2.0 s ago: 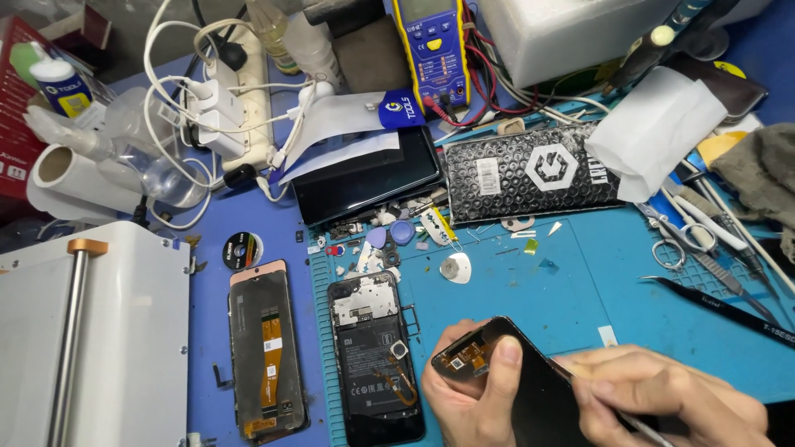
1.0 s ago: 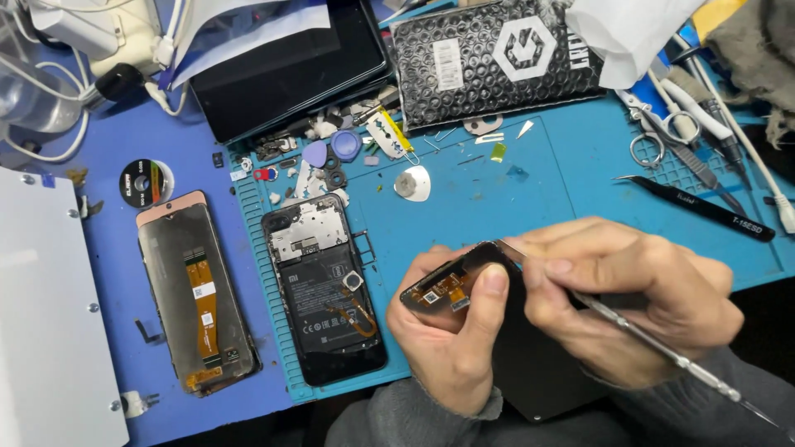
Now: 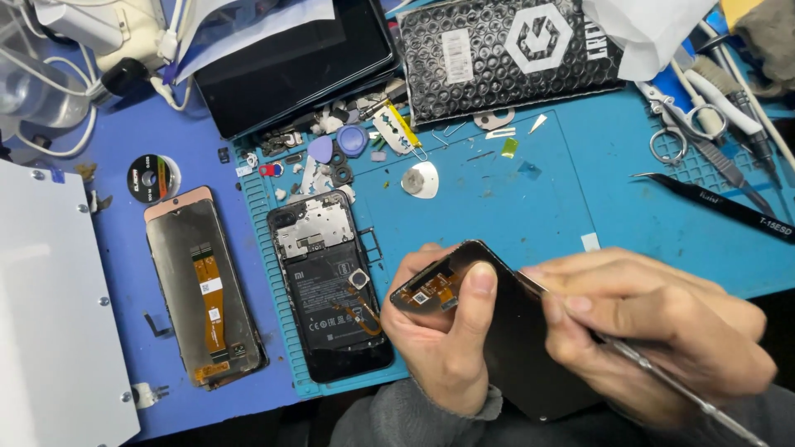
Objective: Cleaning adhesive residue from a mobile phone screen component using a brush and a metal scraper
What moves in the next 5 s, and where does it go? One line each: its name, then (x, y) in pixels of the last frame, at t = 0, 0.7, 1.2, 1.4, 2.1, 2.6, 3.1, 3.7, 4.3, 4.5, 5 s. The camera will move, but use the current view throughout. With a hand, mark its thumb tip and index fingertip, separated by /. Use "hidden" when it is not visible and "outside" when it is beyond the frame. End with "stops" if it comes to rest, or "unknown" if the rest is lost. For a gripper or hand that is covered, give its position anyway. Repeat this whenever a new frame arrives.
black phone screen panel with short orange flex cable: (507, 330) (504, 327) (503, 328) (496, 323) (497, 324) (501, 324) (478, 265) (480, 284) (470, 288) (488, 290) (477, 293)
thin metal scraper: (643, 363) (659, 368) (653, 360) (669, 375) (689, 383) outside (688, 395) (676, 341) (668, 346) (667, 328) (667, 339)
left hand: (484, 274)/(472, 264) (482, 272)/(468, 266) (478, 272)/(463, 269) (471, 271)/(459, 268) (465, 271)/(453, 264) (439, 261)/(427, 244) (483, 289)/(456, 255) (480, 271)/(449, 236) (471, 274)/(438, 241) (498, 277)/(471, 261) (488, 276)/(470, 266)
right hand: (537, 311)/(570, 315) (556, 319)/(587, 317) (548, 309)/(581, 318) (570, 327)/(592, 324) (582, 338)/(612, 340) (730, 357)/(709, 341) (562, 345)/(592, 359) (565, 289)/(596, 300) (549, 288)/(586, 307) (549, 278)/(585, 283) (539, 286)/(590, 296)

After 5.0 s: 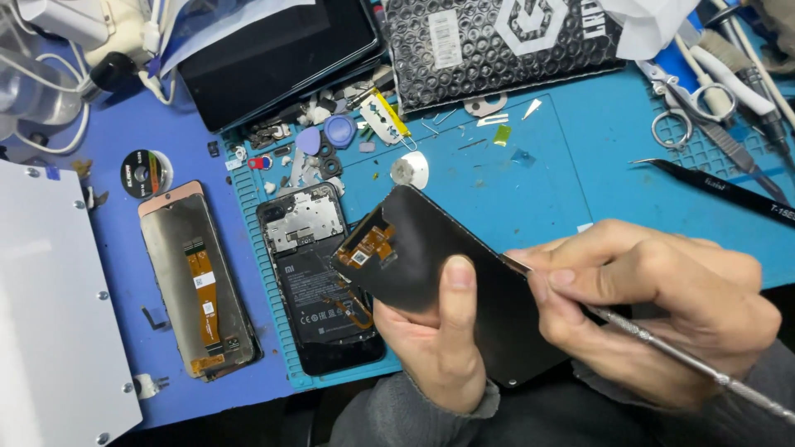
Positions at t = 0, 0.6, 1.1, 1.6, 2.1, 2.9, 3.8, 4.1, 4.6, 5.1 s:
black phone screen panel with short orange flex cable: (457, 286) (443, 279) (448, 283) (446, 282) (442, 285) (435, 278) (443, 280) (460, 307) (465, 287) (454, 293)
thin metal scraper: (646, 335) (663, 358) (665, 356) (663, 352) (642, 342) (676, 367) (677, 373) (645, 360) (632, 317) (610, 338)
left hand: (467, 269)/(452, 259) (423, 262)/(375, 232) (429, 263)/(389, 226) (432, 261)/(374, 224) (431, 265)/(389, 229) (419, 261)/(366, 227) (425, 256)/(387, 221) (439, 262)/(399, 224) (455, 256)/(430, 240) (460, 260)/(430, 231)
right hand: (517, 280)/(567, 289) (573, 318)/(616, 349) (558, 310)/(579, 311) (550, 307)/(582, 314) (526, 293)/(573, 315) (593, 349)/(604, 330) (587, 325)/(593, 319) (570, 310)/(611, 325) (519, 279)/(543, 297) (505, 263)/(543, 310)

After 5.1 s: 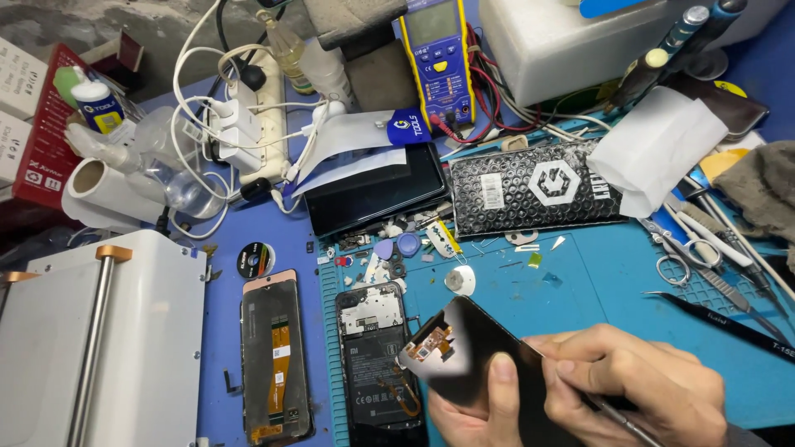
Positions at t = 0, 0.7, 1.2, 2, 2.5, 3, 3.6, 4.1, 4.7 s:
black phone screen panel with short orange flex cable: (497, 387) (500, 387) (499, 391) (492, 393) (481, 381) (466, 362) (449, 343) (463, 342) (456, 345)
thin metal scraper: (621, 420) (634, 416) (627, 407) (638, 434) (647, 444) (642, 434) (673, 439) (668, 422) (665, 415)
left hand: (503, 358)/(478, 331) (505, 362)/(480, 333) (524, 365)/(494, 344) (499, 361)/(443, 339) (486, 353)/(455, 327) (495, 334)/(446, 304) (489, 354)/(431, 321) (532, 357)/(493, 329) (534, 359)/(517, 349)
right hand: (542, 355)/(572, 395) (542, 363)/(563, 379) (539, 364)/(552, 372) (557, 378)/(596, 420) (578, 397)/outside (583, 362)/(608, 382) (564, 392)/(595, 399) (577, 390)/(592, 385) (566, 380)/(585, 388)

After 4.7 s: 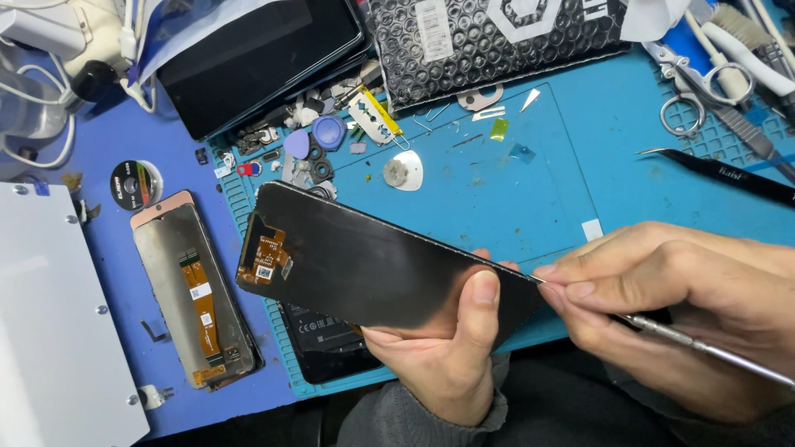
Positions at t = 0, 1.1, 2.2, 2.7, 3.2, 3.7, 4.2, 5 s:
black phone screen panel with short orange flex cable: (388, 271) (389, 281) (388, 280) (386, 272) (391, 279) (405, 277) stops
thin metal scraper: (673, 335) (678, 343) (662, 347) (637, 349) (652, 363) (665, 362) (660, 358) (637, 351)
left hand: (492, 274)/(471, 261) (499, 282)/(485, 274) (515, 289)/(497, 269) (496, 277)/(483, 252) (472, 266)/(426, 236) (496, 276)/(480, 260) (508, 285)/(476, 252) (518, 288)/(495, 265)
right hand: (535, 296)/(561, 308) (537, 299)/(568, 310) (520, 299)/(557, 298) (499, 297)/(538, 311) (531, 305)/(566, 330) (524, 306)/(568, 325) (527, 306)/(570, 322) (502, 299)/(550, 311)

